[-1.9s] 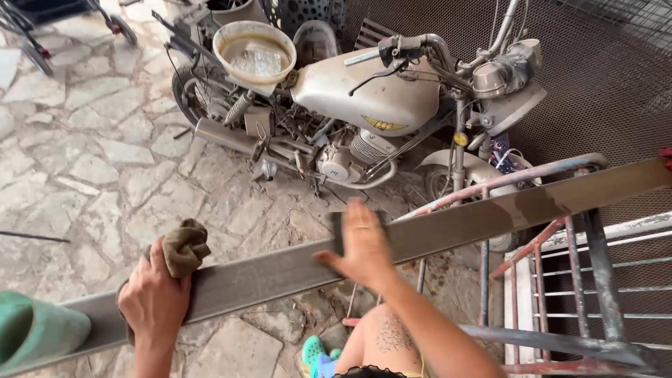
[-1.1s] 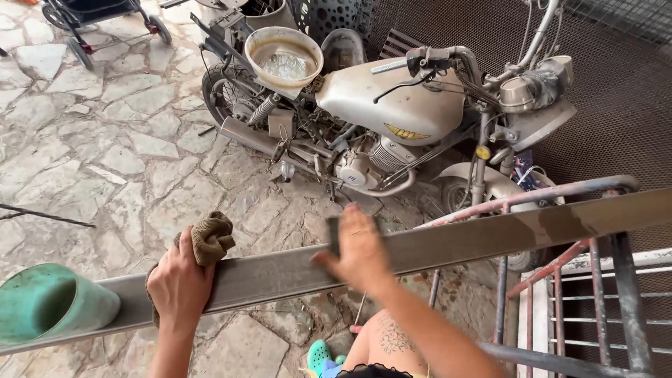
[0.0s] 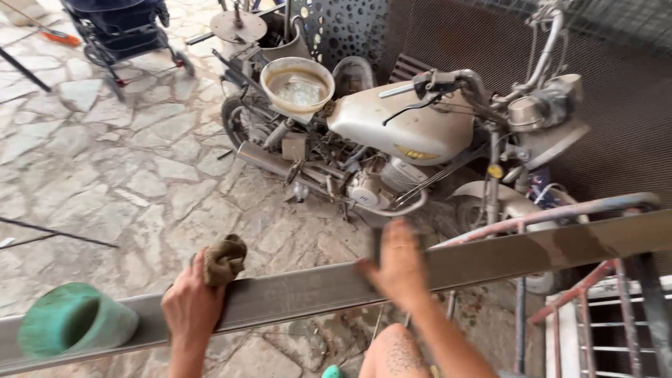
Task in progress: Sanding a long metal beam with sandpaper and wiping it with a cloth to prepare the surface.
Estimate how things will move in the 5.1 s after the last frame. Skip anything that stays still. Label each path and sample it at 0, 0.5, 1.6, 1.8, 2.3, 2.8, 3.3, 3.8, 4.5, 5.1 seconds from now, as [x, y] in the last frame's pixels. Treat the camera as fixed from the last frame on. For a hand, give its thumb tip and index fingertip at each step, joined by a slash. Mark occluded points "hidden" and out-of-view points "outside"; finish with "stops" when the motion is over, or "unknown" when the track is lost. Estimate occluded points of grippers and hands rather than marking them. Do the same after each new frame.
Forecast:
dark sandpaper sheet: [396, 252] [379, 281] [383, 279] [440, 260] [365, 271] [342, 303] [355, 269] [304, 292] [330, 305] [342, 296]
right hand: [357, 267]/[392, 226] [344, 298]/[380, 243] [379, 286]/[388, 243] [393, 274]/[425, 233] [342, 300]/[364, 244] [310, 346]/[336, 269] [304, 299]/[339, 245] [272, 326]/[297, 256] [304, 327]/[319, 266] [316, 319]/[333, 259]

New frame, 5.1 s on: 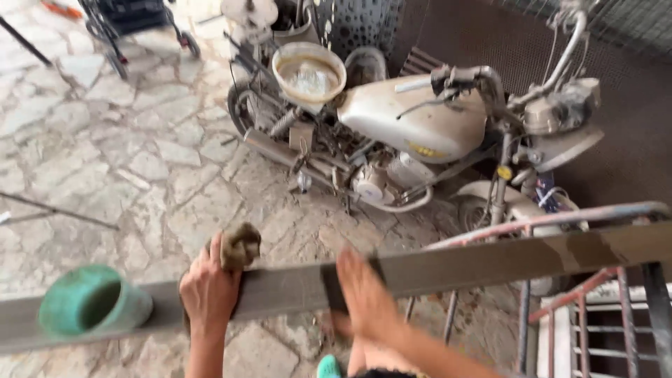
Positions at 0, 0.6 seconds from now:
dark sandpaper sheet: [353, 285] [399, 249]
right hand: [325, 305]/[345, 247] [359, 273]/[388, 228]

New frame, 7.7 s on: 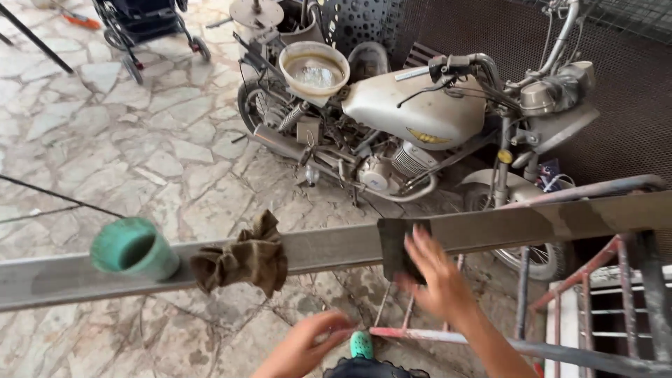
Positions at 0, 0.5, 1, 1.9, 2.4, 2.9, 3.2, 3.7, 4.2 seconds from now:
dark sandpaper sheet: [404, 250] [316, 252] [384, 233] [381, 243] [348, 250] [355, 259] [337, 260] [364, 255] [378, 256]
right hand: [398, 279]/[406, 239] [268, 278]/[293, 227] [339, 224]/[374, 198] [327, 249]/[366, 215] [307, 290]/[337, 233] [313, 300]/[340, 241] [314, 315]/[332, 256] [331, 287]/[348, 237] [330, 291]/[362, 234]

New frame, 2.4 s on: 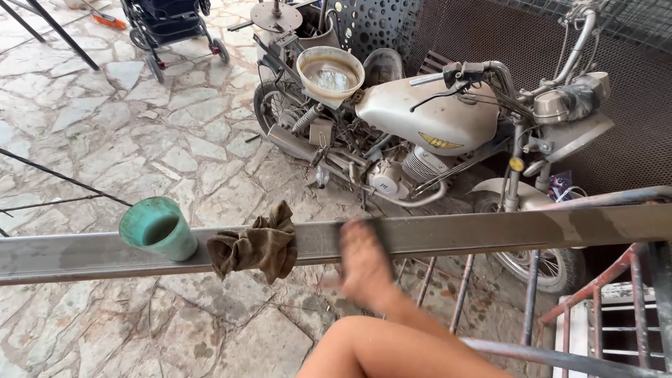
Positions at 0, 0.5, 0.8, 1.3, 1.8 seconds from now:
dark sandpaper sheet: [363, 245] [369, 254] [352, 255] [379, 250] [392, 252]
right hand: [321, 282]/[353, 228] [327, 291]/[355, 237] [326, 307]/[346, 251] [346, 278]/[364, 232] [344, 284]/[377, 231]

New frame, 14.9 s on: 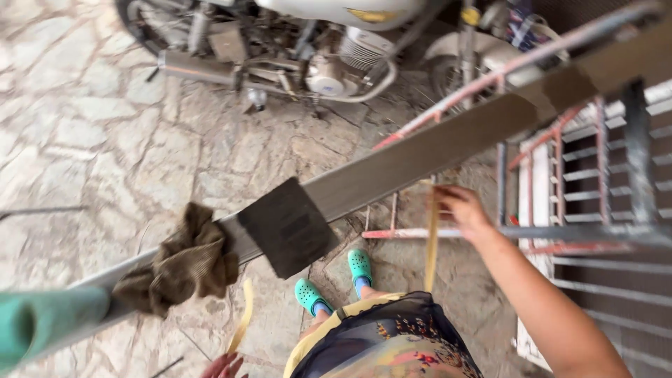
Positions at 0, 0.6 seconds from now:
left hand: [228, 369]/[228, 350] outside/[308, 371]
right hand: [435, 194]/[432, 188] [482, 177]/[478, 176]

